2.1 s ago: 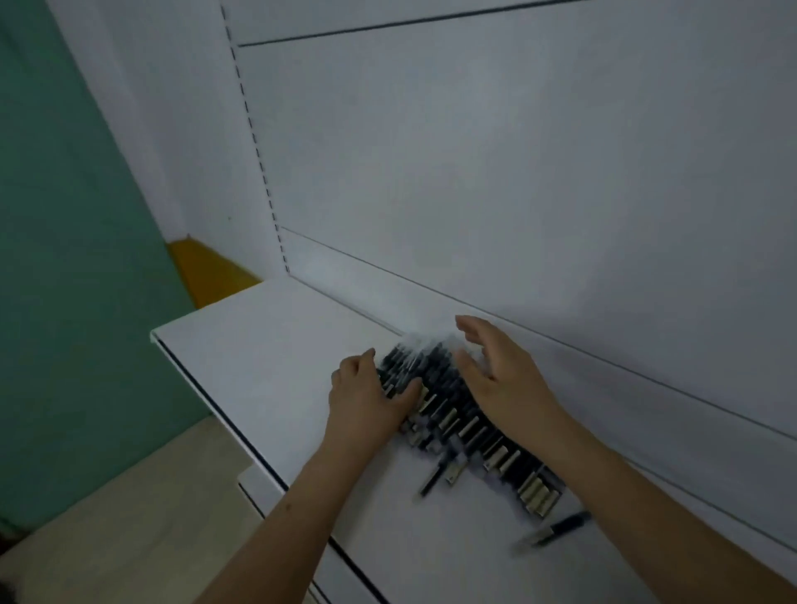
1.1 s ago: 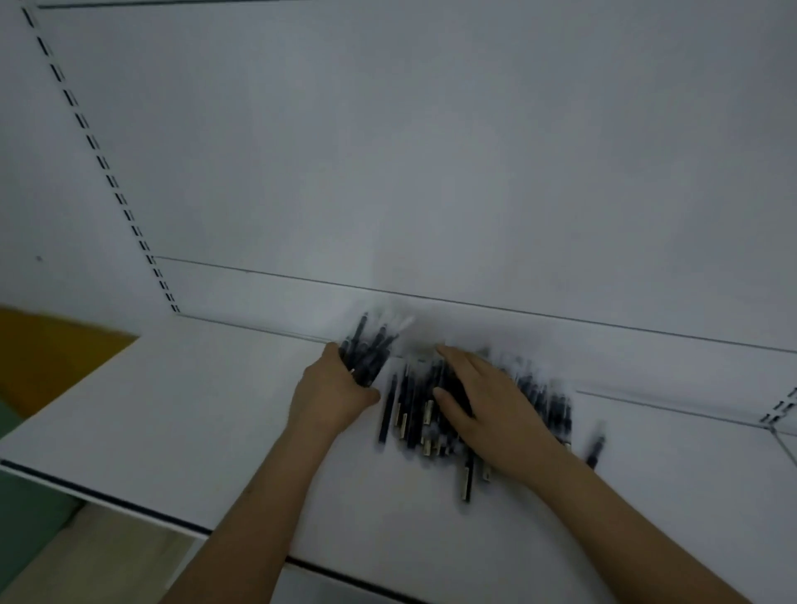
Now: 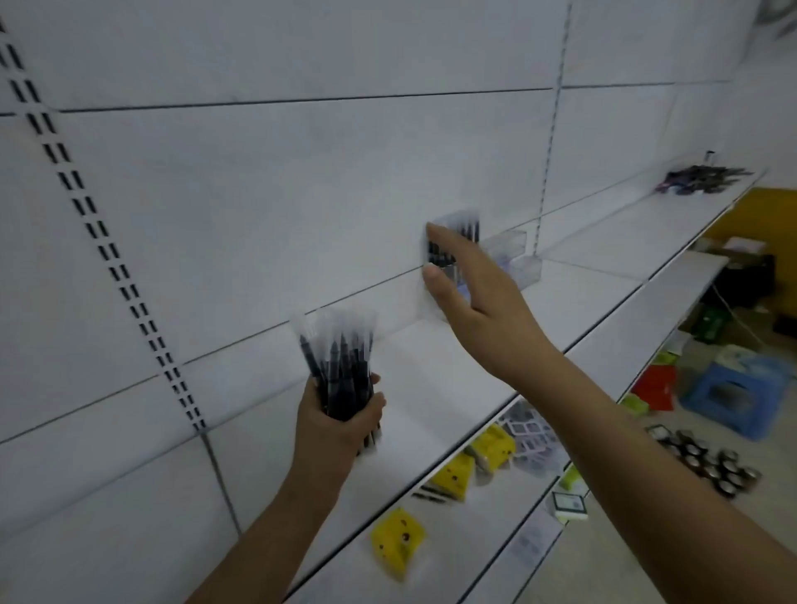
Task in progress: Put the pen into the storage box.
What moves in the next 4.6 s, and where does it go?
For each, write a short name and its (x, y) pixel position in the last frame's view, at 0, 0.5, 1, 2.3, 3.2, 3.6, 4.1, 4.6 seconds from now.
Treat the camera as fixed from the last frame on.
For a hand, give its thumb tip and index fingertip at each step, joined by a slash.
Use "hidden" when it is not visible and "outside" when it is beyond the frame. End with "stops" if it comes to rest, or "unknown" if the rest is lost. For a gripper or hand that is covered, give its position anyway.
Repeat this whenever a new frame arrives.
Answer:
bunch of black pens: (342, 380) (482, 315) (502, 296) (497, 278) (493, 280) (490, 282) stops
black pen with clear cap: hidden hidden hidden hidden hidden (521, 265) (513, 202) (493, 222)
left hand: (380, 396)/(373, 380) (507, 325)/(499, 317) (521, 300)/(519, 299) (525, 277)/(514, 283) (521, 277)/(504, 282) (515, 282)/(499, 284) (507, 291)/(501, 289) (509, 289)/(499, 289)
right hand: (428, 267)/(429, 226) (560, 240)/(555, 216) (526, 232)/(515, 227) (498, 202)/(498, 210) (501, 226)/(503, 236) (508, 264)/(511, 261) (512, 195)/(513, 195) (485, 211)/(485, 212)

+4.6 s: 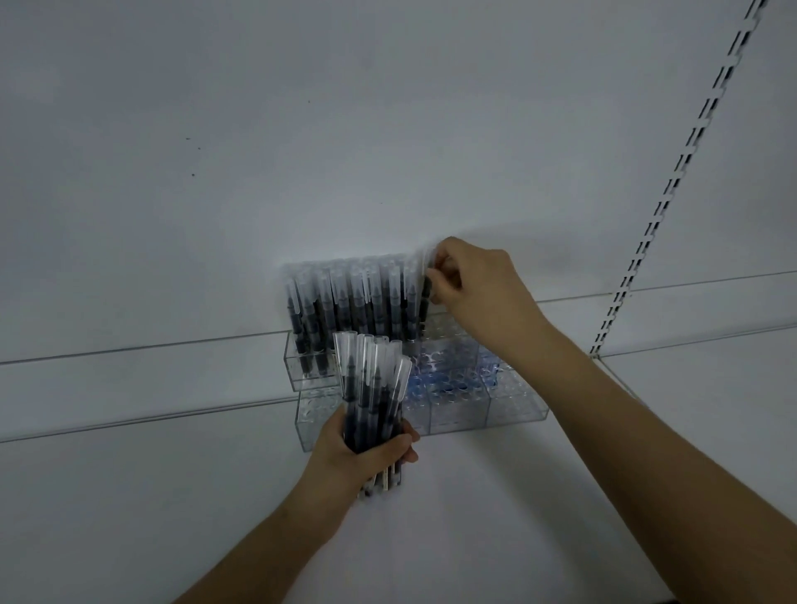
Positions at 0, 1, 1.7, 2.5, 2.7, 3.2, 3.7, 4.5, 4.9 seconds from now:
black pen with clear cap: hidden (400, 413) (448, 279) (422, 302) hidden hidden hidden hidden hidden
black pen with clear cap: hidden hidden hidden hidden (399, 401) (418, 371) (436, 298) (420, 313) hidden
black pen with clear cap: hidden hidden hidden hidden hidden hidden hidden (395, 411) (442, 358)
right hand: (431, 268)/(434, 269) (400, 383)/(417, 394) (469, 250)/(466, 252) (432, 306)/(445, 322) (397, 383)/(407, 380) (427, 349)/(426, 356) (447, 273)/(448, 282) (397, 376)/(407, 379) (458, 316)/(458, 330)

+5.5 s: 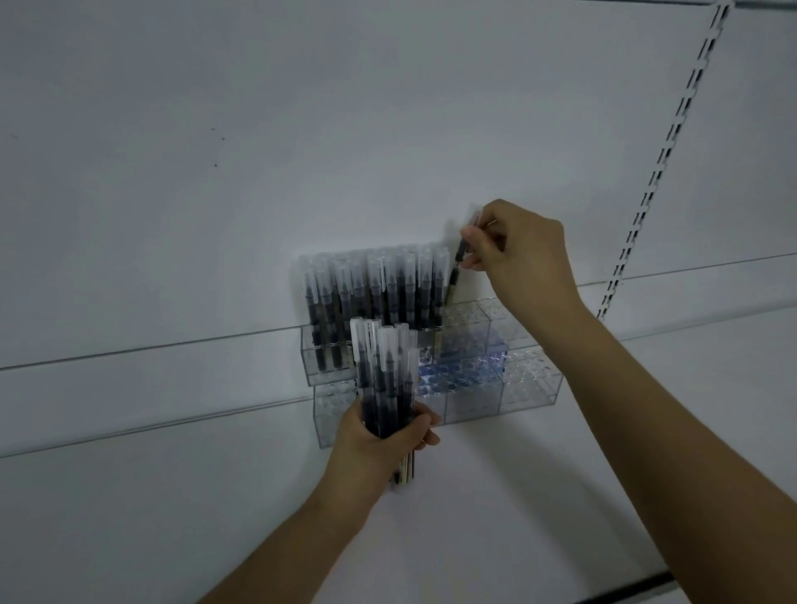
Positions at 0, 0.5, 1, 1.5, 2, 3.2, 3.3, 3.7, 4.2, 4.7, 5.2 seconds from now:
black pen with clear cap: (458, 259) (448, 289) hidden hidden hidden hidden hidden hidden hidden hidden hidden
black pen with clear cap: hidden hidden (425, 401) (480, 302) (463, 265) (451, 295) hidden hidden hidden hidden hidden
black pen with clear cap: hidden hidden hidden hidden hidden (408, 401) (412, 401) (477, 297) (463, 280) (451, 304) hidden
left hand: (421, 418)/(425, 415) (421, 418)/(426, 415) (428, 423)/(433, 418) (425, 421)/(431, 407) (415, 416)/(419, 407) (421, 409)/(416, 404) (420, 407)/(417, 407) (416, 408)/(418, 396) (417, 408)/(418, 397) (418, 410)/(417, 397) (415, 407)/(419, 408)
right hand: (470, 227)/(476, 239) (451, 261)/(475, 285) (432, 352)/(425, 357) (521, 252)/(510, 261) (479, 219)/(476, 229) (400, 384)/(412, 370) (405, 381)/(421, 371) (502, 255)/(508, 260) (473, 242)/(486, 244) (450, 291)/(471, 294) (482, 297)/(484, 312)

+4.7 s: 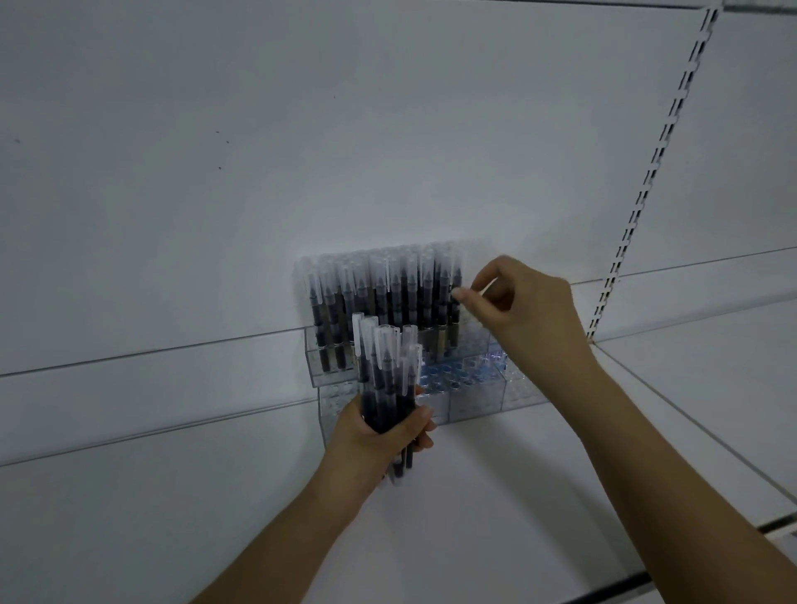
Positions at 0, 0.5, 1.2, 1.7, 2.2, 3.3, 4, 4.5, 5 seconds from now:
bunch of black pens: (387, 394) (387, 397) (440, 383) (457, 377) (454, 379) stops
black pen with clear cap: hidden (473, 334) (475, 273) (474, 275) hidden hidden hidden hidden hidden
black pen with clear cap: hidden hidden hidden hidden (527, 303) (475, 278) hidden hidden hidden
black pen with clear cap: hidden hidden hidden hidden hidden hidden (540, 259) (477, 281) (483, 280)
left hand: (424, 408)/(422, 395) (421, 405)/(425, 406) (475, 388)/(479, 385) (496, 387)/(491, 376) (495, 391)/(488, 382) (495, 391)/(499, 399) (492, 392)/(492, 391) stops
right hand: (453, 290)/(474, 292) (486, 294)/(488, 309) (473, 241)/(486, 256) (503, 275)/(503, 300) (528, 276)/(529, 283) (522, 274)/(521, 289) (562, 224)/(554, 228) (471, 253)/(476, 261) (500, 314)/(493, 322)

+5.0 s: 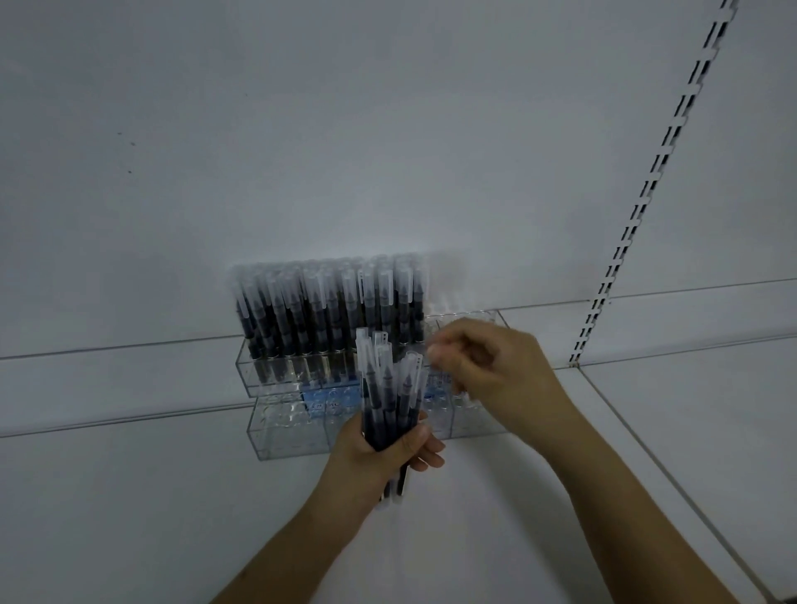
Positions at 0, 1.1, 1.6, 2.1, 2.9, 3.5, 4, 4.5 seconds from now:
black pen with clear cap: hidden hidden hidden (413, 390) (450, 275) (433, 304) hidden hidden
black pen with clear cap: hidden hidden hidden hidden hidden hidden (434, 355) (443, 300)
right hand: (429, 349)/(428, 352) (435, 259)/(438, 275) (446, 297)/(449, 308) (419, 374)/(420, 374) (462, 248)/(461, 254) (441, 323)/(445, 335) (440, 310)/(445, 316) (445, 276)/(449, 282)

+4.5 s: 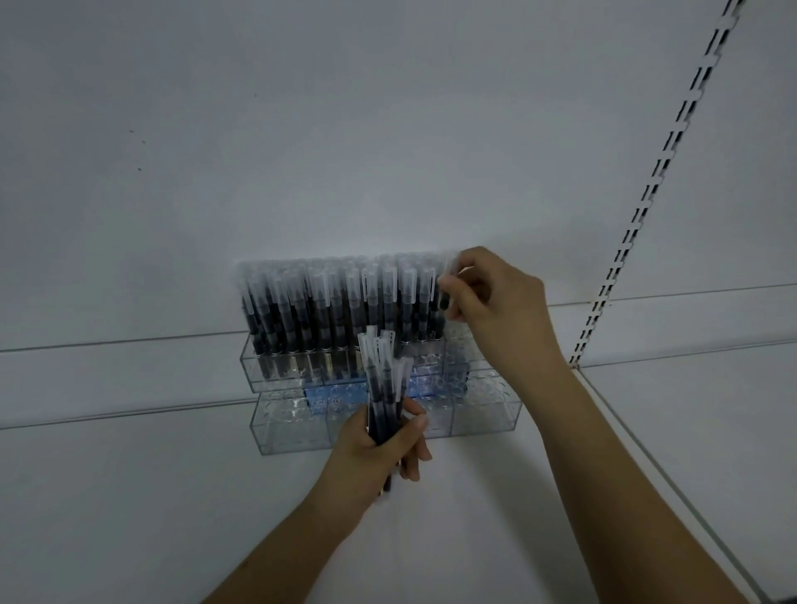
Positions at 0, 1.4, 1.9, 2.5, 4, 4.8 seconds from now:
bunch of black pens: (385, 406) (390, 403) (390, 403) (389, 402) (393, 402) (408, 407)
black pen with clear cap: hidden (500, 269) (447, 306) (445, 299) hidden hidden
black pen with clear cap: hidden hidden hidden hidden (408, 403) (480, 285)
left hand: (420, 416)/(419, 416) (424, 418)/(419, 423) (425, 419)/(419, 424) (417, 409)/(426, 430) (418, 415)/(408, 451) (423, 427)/(430, 438)
right hand: (447, 276)/(451, 282) (519, 247)/(510, 261) (450, 281)/(455, 291) (413, 385)/(416, 386) (405, 402)/(410, 404) (500, 270)/(500, 267)

